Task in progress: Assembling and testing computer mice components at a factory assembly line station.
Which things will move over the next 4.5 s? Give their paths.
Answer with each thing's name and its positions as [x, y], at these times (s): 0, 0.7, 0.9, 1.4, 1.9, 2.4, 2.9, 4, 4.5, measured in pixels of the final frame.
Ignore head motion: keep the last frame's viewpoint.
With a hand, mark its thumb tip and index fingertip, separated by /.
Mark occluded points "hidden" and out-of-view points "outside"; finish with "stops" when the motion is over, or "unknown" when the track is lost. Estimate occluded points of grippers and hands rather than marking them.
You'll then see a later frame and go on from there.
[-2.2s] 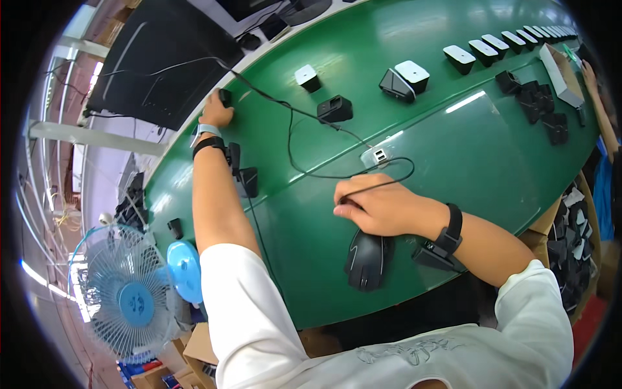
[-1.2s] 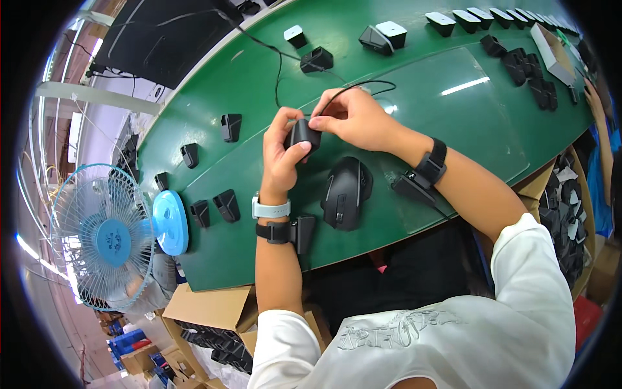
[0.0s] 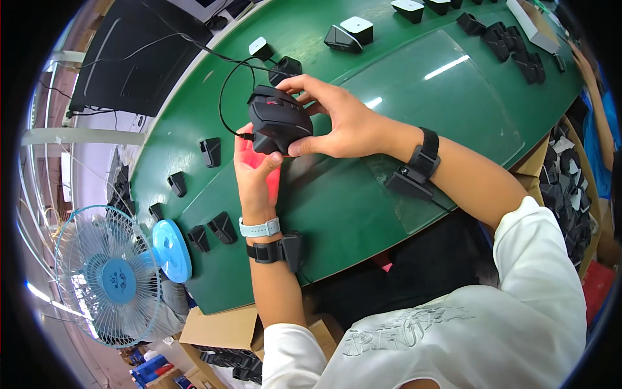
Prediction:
black wireless mouse: [280, 115] [341, 201] [341, 201] [341, 201] [341, 201] [341, 201] [341, 201] [279, 112] [283, 126]
thin black charging cable: [225, 83] [334, 104] [346, 94] [373, 69] [372, 65] [361, 75] [358, 81] [226, 79] [230, 72]
black charging dock with white base: [267, 140] [286, 149] [291, 146] [247, 216] [232, 218] stops
black charging dock with white base: [286, 69] [286, 69] [286, 69] [286, 69] [280, 101] [283, 135] [278, 136] [265, 140] [248, 137]
left hand: [281, 151]/[257, 118] [312, 144]/[292, 134] [315, 142]/[292, 133] [261, 177]/[228, 169] [292, 108]/[269, 96] [301, 138]/[275, 124] [295, 132]/[268, 122] [277, 150]/[254, 120] [249, 147]/[247, 117]
right hand: [294, 152]/[275, 93] [295, 146]/[297, 132] [300, 132]/[302, 128] [308, 81]/[312, 88] [300, 89]/[301, 88] [295, 115]/[297, 116] [304, 127]/[302, 125] [292, 150]/[277, 91] [307, 154]/[277, 114]

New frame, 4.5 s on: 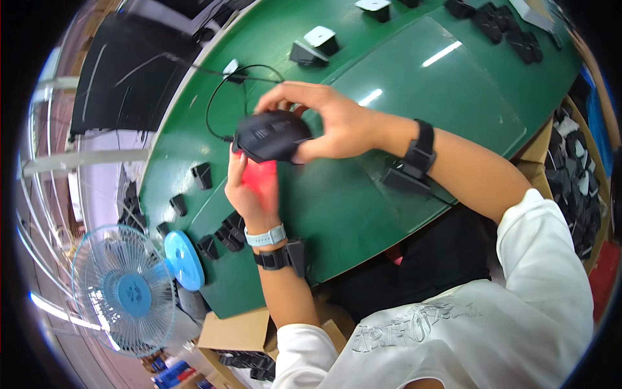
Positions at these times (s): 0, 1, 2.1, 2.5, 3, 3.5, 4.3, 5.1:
black wireless mouse: [273, 135] [345, 201] [345, 201] [345, 201] [347, 209] [272, 107] [275, 122] [344, 197]
thin black charging cable: [219, 86] [355, 64] [334, 63] [335, 82] [247, 79] [223, 80] [231, 73] [332, 99]
black charging dock with white base: [243, 148] [284, 160] [257, 206] [250, 218] stops
black charging dock with white base: [235, 72] [235, 72] [274, 144] [285, 159] [254, 149] [260, 139] [255, 136] [290, 148]
left hand: [245, 157]/[242, 127] [310, 152]/[283, 148] [292, 148]/[272, 129] [303, 169]/[289, 151] [237, 150]/[251, 119] [267, 143]/[250, 123] [254, 147]/[249, 125] [308, 141]/[284, 137]
right hand: [301, 160]/[266, 124] [300, 96]/[307, 101] [279, 115]/[276, 111] [286, 139]/[285, 136] [363, 186]/[325, 209] [285, 136]/[269, 82] [298, 154]/[266, 107] [290, 136]/[296, 131]

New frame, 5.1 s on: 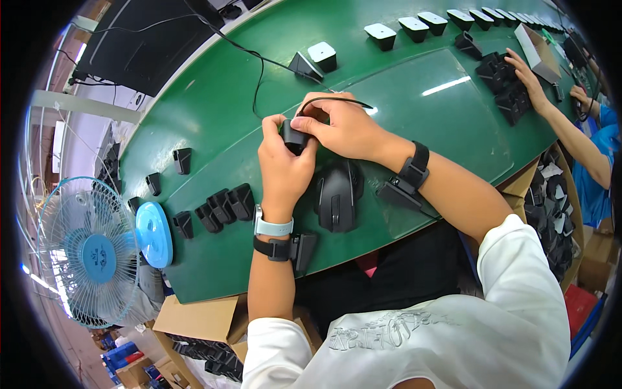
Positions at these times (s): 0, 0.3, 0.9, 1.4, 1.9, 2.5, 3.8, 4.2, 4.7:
thin black charging cable: [345, 100] [373, 67] [357, 62] [358, 81] [359, 76] [279, 38] [245, 68] [314, 74] [325, 73]
black charging dock with white base: [295, 136] [270, 163] hidden hidden hidden hidden hidden [252, 187] [252, 187]
black charging dock with white base: [305, 67] [305, 67] [290, 54] [268, 120] [274, 125] [248, 119] [250, 135] [280, 136] [293, 143]
left hand: [312, 134]/[290, 125] [285, 167]/[252, 156] [286, 65]/[263, 48] [228, 117]/[273, 109] [249, 120]/[272, 110] [233, 120]/[255, 100] [270, 131]/[256, 117] [313, 130]/[295, 120] [312, 137]/[282, 131]
right hand: [297, 125]/[303, 123] [317, 74]/[319, 81] [310, 70]/[309, 73] [291, 116]/[294, 112] [299, 110]/[302, 102] [361, 196]/[314, 204] [359, 199]/[317, 199] [325, 138]/[306, 116] [390, 119]/[387, 105]

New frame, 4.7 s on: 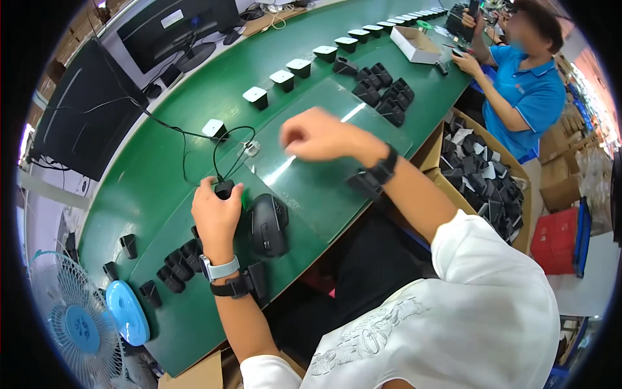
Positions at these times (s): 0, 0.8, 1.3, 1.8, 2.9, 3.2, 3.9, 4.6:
black wireless mouse: [268, 225] [268, 225] [268, 225] [268, 225] [268, 225] [272, 229] [211, 146] [219, 148]
thin black charging cable: [238, 128] [290, 124] [327, 96] [280, 107] [280, 111] [207, 134] [175, 120] [178, 111]
black charging dock with white base: [224, 190] [241, 180] [215, 211] [220, 225] stops
black charging dock with white base: [391, 113] [391, 113] [394, 105] [200, 184] [217, 192] [185, 181] [202, 169] [191, 169]
left hand: [239, 184]/[215, 185] [256, 179]/[234, 170] [224, 206]/[196, 204] [197, 170]/[204, 154] [188, 167]/[219, 173] [165, 181]/[185, 156] [205, 177]/[185, 159] [168, 184]/[180, 154]
right hand: [297, 149]/[291, 139] [267, 144]/[271, 148] [383, 112]/[387, 109] [210, 149]/[207, 146] [216, 171]/[220, 168] [291, 218]/[252, 225] [222, 169]/[208, 123] [234, 179]/[208, 146]

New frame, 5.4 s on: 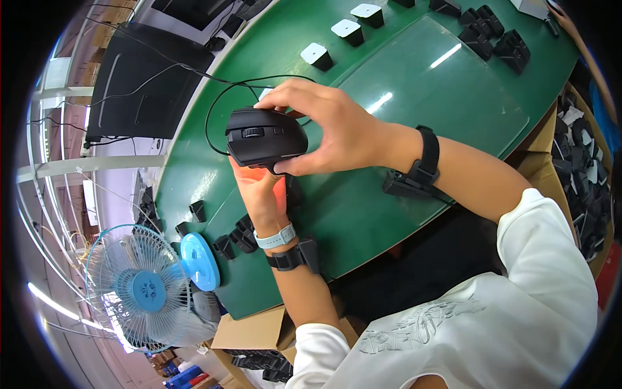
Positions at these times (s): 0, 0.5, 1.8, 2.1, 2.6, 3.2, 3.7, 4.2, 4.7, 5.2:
black wireless mouse: [266, 137] [265, 135] [265, 135] [267, 140] [330, 198] [345, 196] stops
thin black charging cable: [233, 86] [232, 87] [230, 93] [231, 94] [240, 105] [287, 96] [341, 82] [374, 76] [385, 88] [385, 88]
black charging dock with white base: [262, 165] [258, 165] [259, 166] [260, 170] [231, 158] [273, 155] [282, 153] [302, 153] [550, 46] [545, 43]
left hand: [281, 164]/[243, 128] [280, 169]/[240, 127] [286, 167]/[247, 131] [282, 170]/[244, 131] [218, 188]/[221, 143] [298, 144]/[277, 139] [290, 141]/[273, 142] [296, 137]/[303, 131] [270, 148]/[273, 132] [279, 148]/[277, 141]
right hand: [284, 165]/[262, 109] [281, 166]/[262, 107] [281, 171]/[264, 111] [281, 174]/[264, 112] [353, 197]/[315, 192] [292, 152]/[290, 135] [279, 130]/[288, 128] [319, 159]/[323, 128] [531, 30]/[532, 32] [516, 23]/[525, 16]

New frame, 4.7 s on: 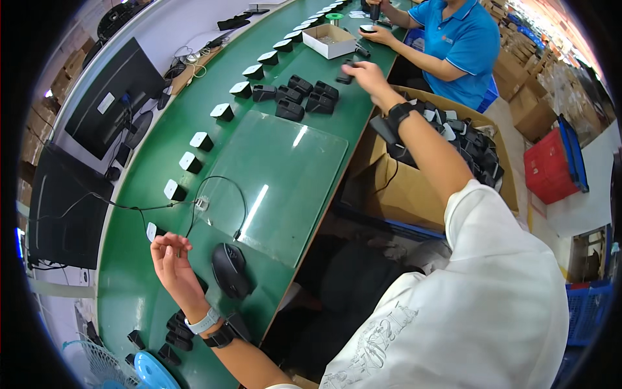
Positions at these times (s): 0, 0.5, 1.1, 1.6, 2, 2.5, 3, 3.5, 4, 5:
black wireless mouse: [232, 270] [232, 270] [232, 270] [232, 270] [232, 270] [232, 270] [232, 270] [171, 231] [162, 229] [240, 269]
thin black charging cable: [231, 180] [231, 180] [226, 178] [222, 176] [187, 243] [195, 245] [165, 227] [125, 231] [128, 223] [188, 199]
black charging dock with white base: [263, 93] [263, 93] [184, 180] [157, 264] [181, 259] [188, 260] [173, 256] [151, 251] [163, 251] [188, 247]
left hand: [167, 250]/[166, 238] [174, 249]/[171, 245] [169, 257]/[169, 239] [140, 265]/[156, 246] [165, 250]/[184, 250] [176, 248]/[191, 253] [161, 249]/[172, 238] [148, 261]/[145, 242] [176, 256]/[154, 241] [201, 239]/[187, 241]
right hand: [338, 69]/[343, 69] [328, 72]/[336, 59] [190, 198]/[178, 169] [245, 233]/[235, 232] [187, 237]/[188, 235] [194, 242]/[193, 239] [184, 219]/[171, 218] [200, 247]/[163, 229] [183, 252]/[151, 213] [178, 234]/[182, 229]

